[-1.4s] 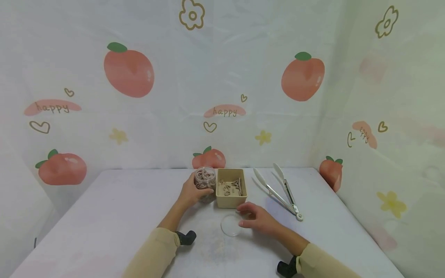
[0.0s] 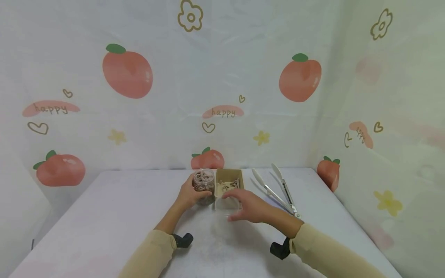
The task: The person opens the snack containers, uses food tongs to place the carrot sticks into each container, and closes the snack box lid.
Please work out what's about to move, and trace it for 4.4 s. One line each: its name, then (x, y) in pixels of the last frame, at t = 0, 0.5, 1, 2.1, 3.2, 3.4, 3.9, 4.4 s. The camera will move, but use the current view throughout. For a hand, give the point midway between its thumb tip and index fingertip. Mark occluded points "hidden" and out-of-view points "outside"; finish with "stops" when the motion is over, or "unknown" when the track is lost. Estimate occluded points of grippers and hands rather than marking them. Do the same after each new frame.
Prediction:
clear round plastic lid: (227, 207) (217, 184) (204, 180) stops
right hand: (223, 211) (211, 187) (204, 182) (199, 182) (197, 183) (197, 182) stops

